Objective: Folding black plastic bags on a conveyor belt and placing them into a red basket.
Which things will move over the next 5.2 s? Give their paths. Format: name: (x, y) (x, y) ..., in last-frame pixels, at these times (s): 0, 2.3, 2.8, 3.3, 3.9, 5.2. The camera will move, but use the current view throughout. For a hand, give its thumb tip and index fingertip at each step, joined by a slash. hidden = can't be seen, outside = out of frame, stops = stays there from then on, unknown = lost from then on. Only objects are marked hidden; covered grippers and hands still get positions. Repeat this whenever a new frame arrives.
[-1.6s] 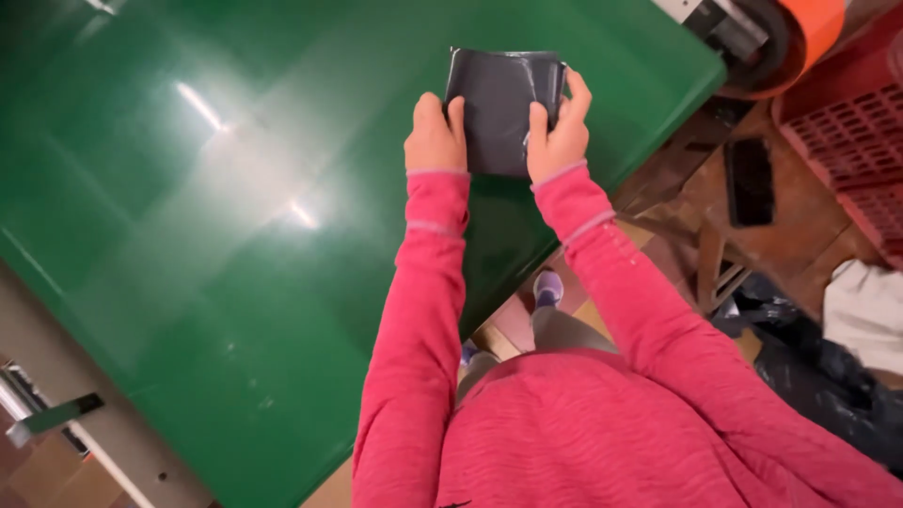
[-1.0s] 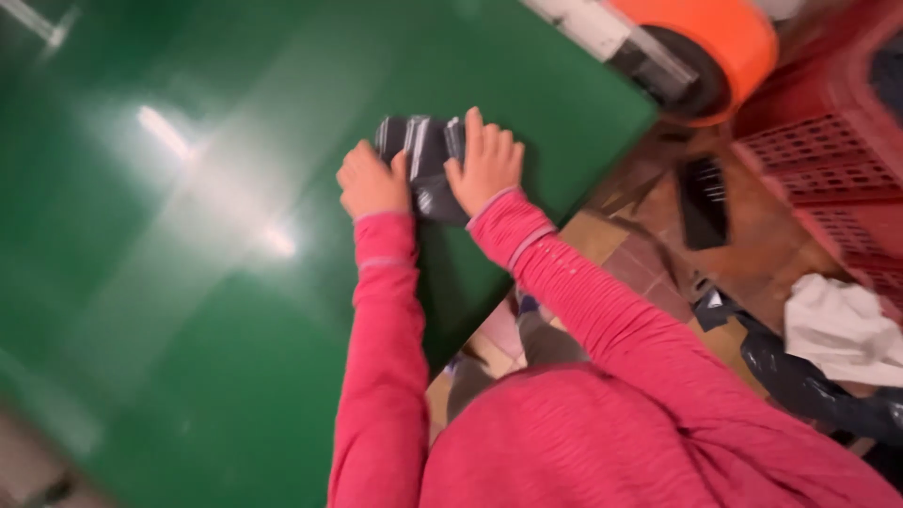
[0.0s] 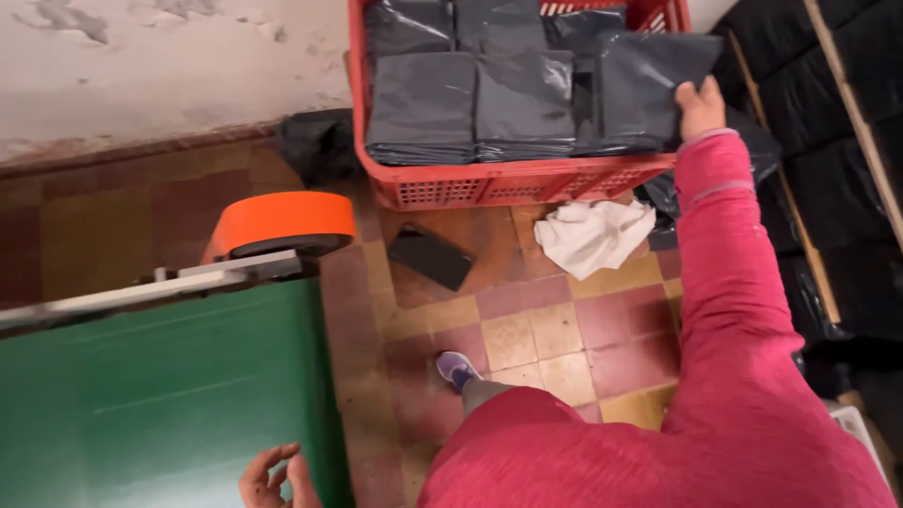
left hand: (295, 455)/(272, 453) outside outside outside outside outside

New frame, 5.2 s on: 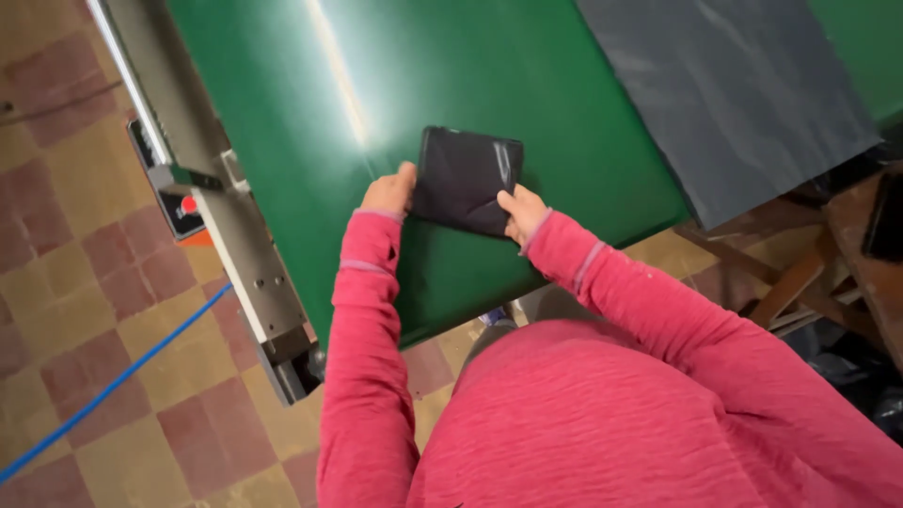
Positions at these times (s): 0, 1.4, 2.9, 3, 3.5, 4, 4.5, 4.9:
black plastic bag: (727, 92) (616, 89) (628, 116) (625, 124) (717, 114) (440, 151) (504, 214) outside
left hand: (410, 166)/(414, 187) (544, 5)/(523, 5) (633, 71)/(616, 109) (640, 70)/(608, 101) (676, 122)/(657, 116) (398, 143)/(367, 133) (526, 201)/(524, 178) (814, 275)/(816, 242)
right hand: (493, 197)/(483, 187) outside (668, 148)/(656, 133) (684, 136)/(669, 118) (694, 143)/(695, 125) (458, 170)/(465, 141) (556, 206)/(566, 146) outside

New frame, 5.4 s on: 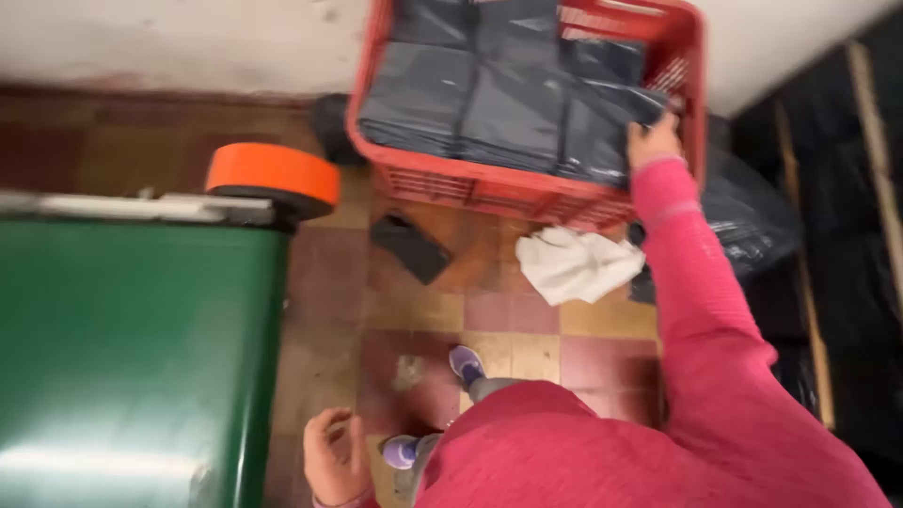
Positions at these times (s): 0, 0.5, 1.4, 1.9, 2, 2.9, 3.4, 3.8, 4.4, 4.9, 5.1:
left hand: (349, 423)/(332, 413) outside outside outside outside outside outside outside outside outside outside
right hand: (632, 126)/(666, 112) (378, 398)/(365, 373) outside outside outside outside outside outside outside outside outside/(162, 505)

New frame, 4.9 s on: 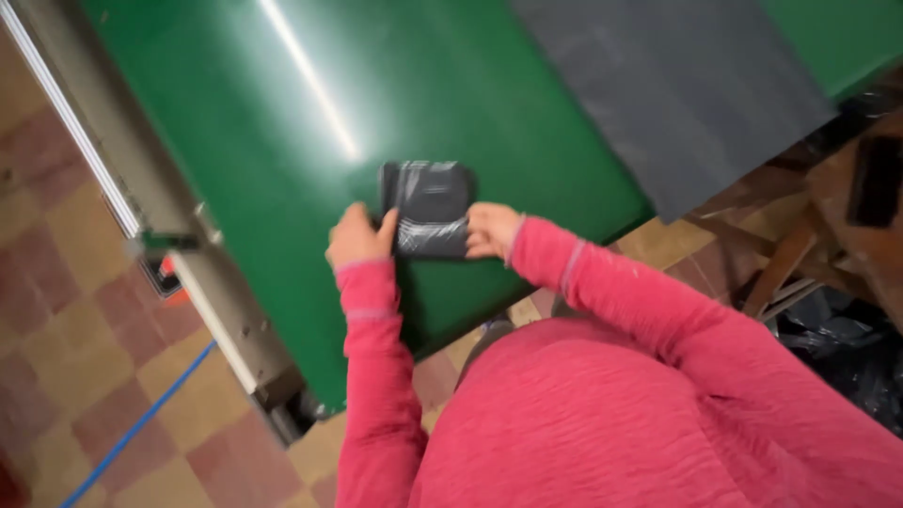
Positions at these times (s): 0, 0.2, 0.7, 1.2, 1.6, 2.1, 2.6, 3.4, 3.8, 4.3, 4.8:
black plastic bag: (427, 210) (322, 282) (322, 282) (322, 282) (322, 282) (322, 282) (322, 282) (322, 282) hidden hidden hidden
black plastic bag: (677, 85) (677, 85) (528, 128) (521, 147) (525, 135) (521, 134) (555, 156) (598, 167) (370, 226) (383, 268) (613, 261)
left hand: (400, 213)/(374, 216) (521, 248)/(505, 198) (566, 250)/(561, 243) (416, 92)/(401, 99) (479, 110)/(478, 94) (472, 180)/(433, 158) (553, 196)/(542, 202) (544, 183)/(523, 183) (300, 244)/(276, 249) (357, 263)/(336, 256) (663, 337)/(660, 324)
right hand: (473, 222)/(472, 218) (585, 266)/(576, 220) (719, 179)/(703, 170) (536, 7)/outside (540, 24)/(537, 5) (613, 122)/(610, 117) (559, 222)/(542, 207) (585, 188)/(588, 164) (374, 260)/(377, 226) (389, 299)/(383, 225) (751, 282)/(764, 263)

